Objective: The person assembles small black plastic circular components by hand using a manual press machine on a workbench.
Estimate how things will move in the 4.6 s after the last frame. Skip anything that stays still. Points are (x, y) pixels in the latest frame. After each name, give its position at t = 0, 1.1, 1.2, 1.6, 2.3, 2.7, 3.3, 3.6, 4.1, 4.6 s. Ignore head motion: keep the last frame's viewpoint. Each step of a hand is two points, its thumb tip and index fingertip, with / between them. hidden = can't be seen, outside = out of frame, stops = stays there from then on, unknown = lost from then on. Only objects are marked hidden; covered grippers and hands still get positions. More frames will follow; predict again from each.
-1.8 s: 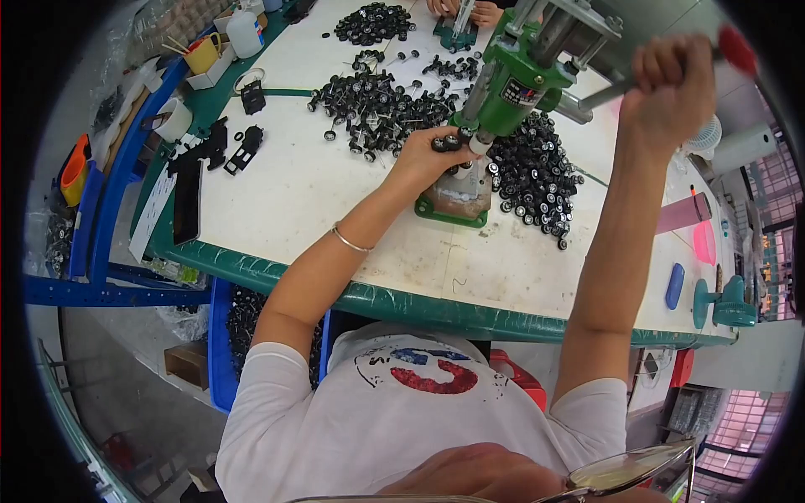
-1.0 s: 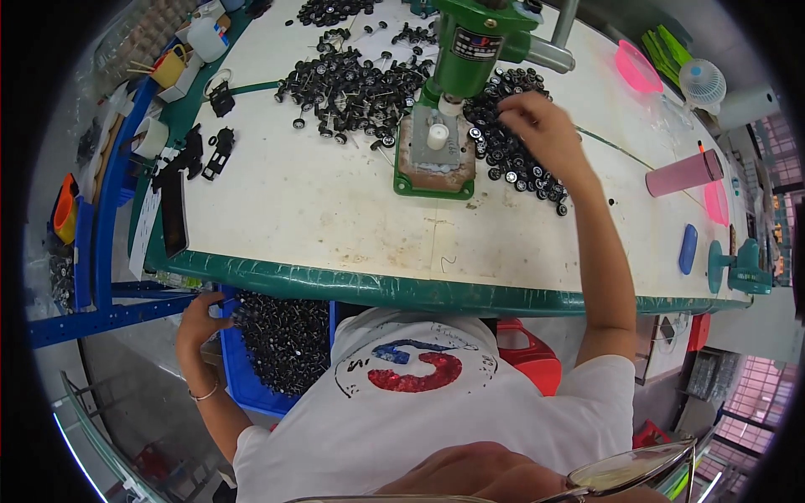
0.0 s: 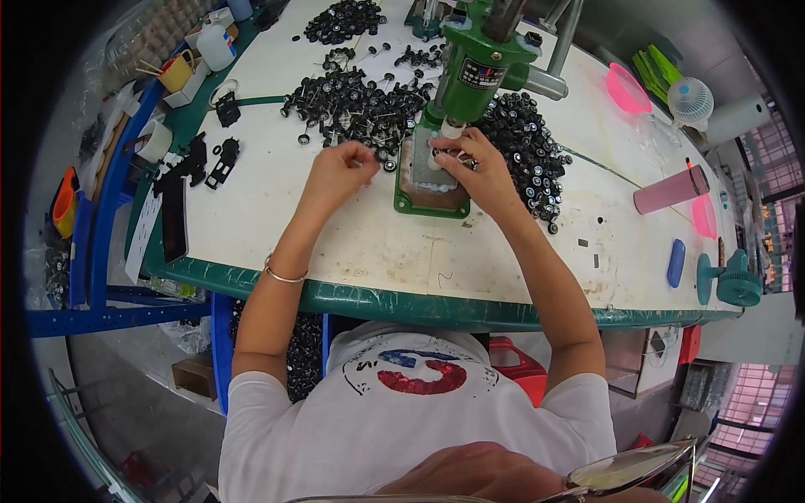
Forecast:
metal press lever with red knob: (566, 31) (573, 39) (581, 43) (628, 78) (566, 26) (564, 41) (564, 41) (564, 41) (564, 41) (562, 26)
bunch of black wheel axles: (362, 161) (437, 143) (440, 143) (440, 149) (340, 135) (344, 155) (345, 151) (359, 133) (402, 142) (416, 140)
small black wheel: hidden hidden hidden hidden hidden hidden (477, 170) (460, 153) (439, 155) (439, 155)
black wheel with metal axle: hidden hidden hidden hidden hidden hidden (368, 150) (388, 133) (438, 136) hidden
left hand: (375, 167)/(372, 165) (445, 147)/(448, 138) (445, 148)/(448, 139) (444, 150)/(447, 140) (358, 139)/(358, 134) (350, 162)/(343, 153) (366, 152)/(361, 146) (388, 141)/(388, 126) (434, 147)/(431, 138) (445, 146)/(446, 139)
right hand: (442, 160)/(437, 146) outside outside (692, 45)/(670, 80) outside (573, 119)/(560, 118) (480, 179)/(481, 165) (468, 153)/(465, 144) (454, 139)/(449, 134) outside

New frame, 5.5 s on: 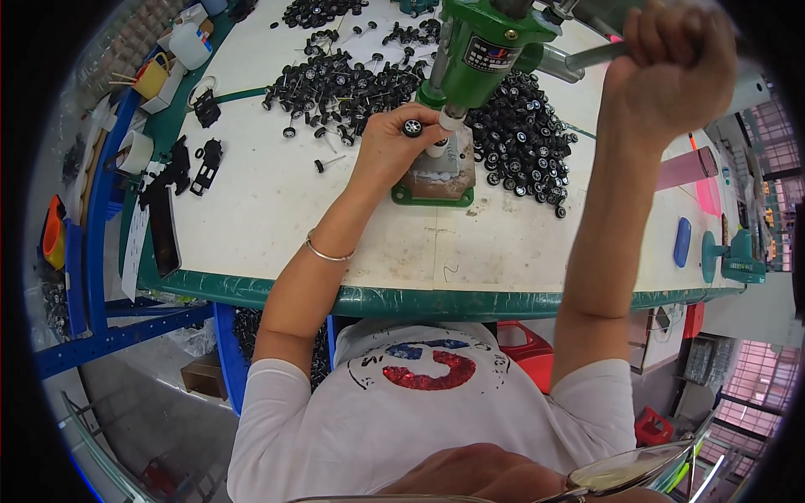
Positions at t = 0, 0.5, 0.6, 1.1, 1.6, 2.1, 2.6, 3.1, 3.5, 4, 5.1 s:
metal press lever with red knob: (635, 47) (662, 51) (641, 24) (581, 10) (580, 10) (580, 10) (580, 10) (580, 10) (567, 9) (586, 26) hidden
bunch of black wheel axles: (413, 128) (424, 127) (425, 126) (296, 124) (352, 177) (365, 202) (358, 205) (396, 125) (413, 122) stops
black wheel with metal axle: (322, 165) (322, 165) (322, 165) (322, 165) (359, 201) (377, 212) (373, 217) (430, 122) hidden hidden hidden
small black wheel: hidden hidden hidden hidden hidden (497, 133) (439, 139) stops
left hand: (444, 135)/(443, 125) (450, 132)/(458, 112) (450, 128)/(458, 114) (322, 126)/(321, 123) (368, 188)/(373, 180) (379, 211)/(374, 201) (360, 210)/(357, 208) (426, 133)/(422, 129) (446, 132)/(446, 119) (446, 131)/(444, 117) (443, 132)/(439, 120)

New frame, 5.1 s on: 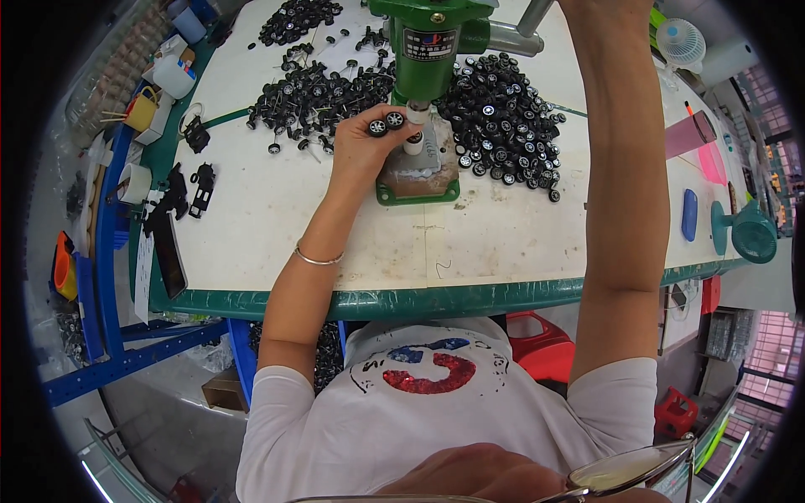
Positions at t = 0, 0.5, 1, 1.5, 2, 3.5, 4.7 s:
metal press lever with red knob: hidden (606, 14) outside outside outside outside outside
bunch of black wheel axles: (386, 124) (393, 129) (392, 114) (295, 134) (279, 151) (384, 122) (288, 132)
small black wheel: hidden hidden hidden hidden (475, 129) (413, 139) hidden
left hand: (418, 127)/(413, 116) (420, 132)/(417, 114) (411, 121)/(405, 103) (308, 145)/(294, 146) (307, 158)/(304, 146) (422, 127)/(418, 118) (323, 122)/(319, 123)

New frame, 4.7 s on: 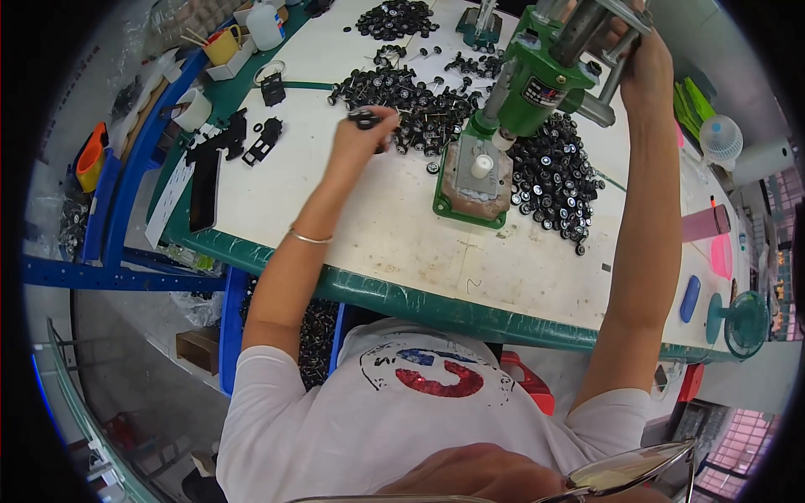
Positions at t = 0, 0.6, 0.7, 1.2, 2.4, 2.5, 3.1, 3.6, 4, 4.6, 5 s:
metal press lever with red knob: (623, 57) (612, 68) (612, 68) (612, 68) (612, 68) (612, 68) (615, 74) (624, 80) (677, 109) (650, 56) (610, 44)
bunch of black wheel axles: (366, 119) (332, 143) (336, 147) (384, 146) (448, 147) (452, 146) (450, 133) (444, 136) (445, 139) (450, 133) (309, 173)
black wheel with metal axle: hidden (353, 148) (357, 150) (411, 172) (487, 153) (492, 151) hidden hidden hidden hidden hidden
small black wheel: hidden hidden hidden (517, 153) hidden hidden (482, 162) (482, 162) hidden hidden hidden
left hand: (400, 122)/(395, 123) (355, 152)/(348, 148) (358, 152)/(352, 148) (415, 163)/(416, 156) (487, 167)/(481, 161) (491, 165)/(485, 161) (494, 155)/(492, 151) (489, 158)/(488, 151) (488, 160)/(487, 153) (487, 154)/(486, 142) (330, 158)/(332, 159)
right hand: (637, 5)/(622, 9) (533, 177)/(536, 171) (528, 178)/(531, 171) (519, 162)/(522, 155) (613, 124)/(595, 114) (619, 120)/(601, 110) outside (689, 7)/(673, 18) (744, 134)/(711, 131) (668, 9)/(655, 27) (618, 13)/(599, 22)

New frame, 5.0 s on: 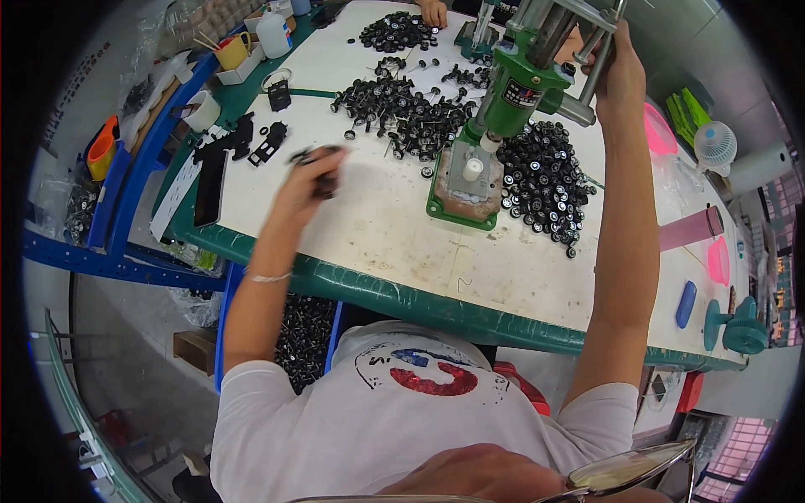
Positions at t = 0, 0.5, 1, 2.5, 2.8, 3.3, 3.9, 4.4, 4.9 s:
metal press lever with red knob: (604, 53) (608, 65) (608, 65) (608, 65) (608, 65) (611, 71) (643, 88) (645, 85) (608, 65)
black wheel with metal axle: hidden hidden (410, 156) (485, 151) (485, 156) (491, 158) (485, 158) (489, 152) (393, 124)
left hand: (338, 156)/(339, 158) (205, 249)/(196, 235) (410, 165)/(414, 155) (477, 159)/(479, 152) (488, 160)/(489, 154) (494, 158)/(496, 152) (489, 162)/(490, 155) (494, 163)/(495, 147) (402, 130)/(401, 123)
right hand: (614, 25)/(596, 34) (533, 172)/(534, 161) (525, 188)/(525, 178) (481, 175)/(486, 156) (525, 151)/(527, 136) outside (715, 69)/(694, 91) (700, 74)/(684, 98) (634, 29)/(607, 27)

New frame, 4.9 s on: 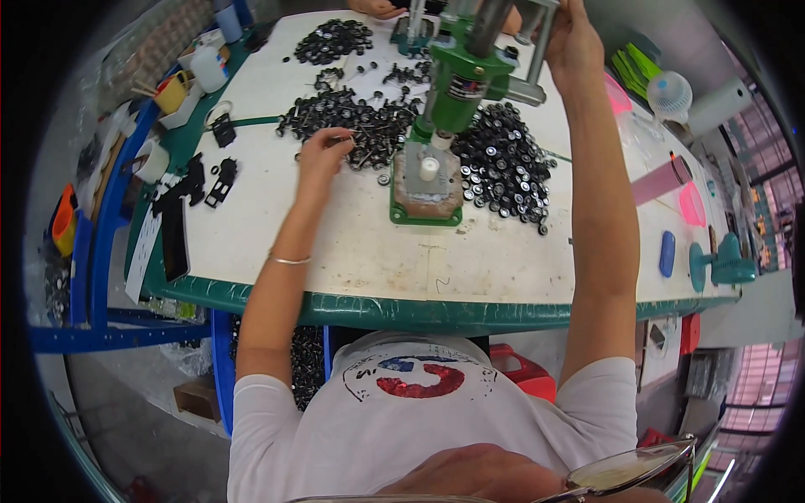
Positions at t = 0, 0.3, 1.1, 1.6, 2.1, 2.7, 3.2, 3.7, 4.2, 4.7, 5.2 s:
metal press lever with red knob: (543, 38) (542, 39) (542, 39) (542, 39) (542, 39) (543, 47) (566, 51) (590, 46) (549, 31) (543, 43) (543, 43)
black wheel with metal axle: (337, 140) (313, 157) (329, 154) (355, 151) (416, 150) (414, 151) (414, 152) (418, 152) (406, 142) (318, 143) (330, 141)
left hand: (347, 144)/(345, 137) (327, 161)/(320, 156) (335, 158)/(331, 156) (380, 154)/(378, 148) (439, 157)/(437, 149) (438, 156)/(437, 149) (436, 158)/(436, 150) (439, 157)/(439, 143) (426, 145)/(429, 134) (334, 149)/(321, 155) (343, 150)/(334, 149)
right hand: outside (494, 148)/(497, 138) (436, 168)/(437, 160) (444, 160)/(447, 140) (542, 62)/(530, 52) outside outside/(629, 2) outside/(628, 32) outside (499, 150)/(501, 144) (502, 157)/(502, 153)

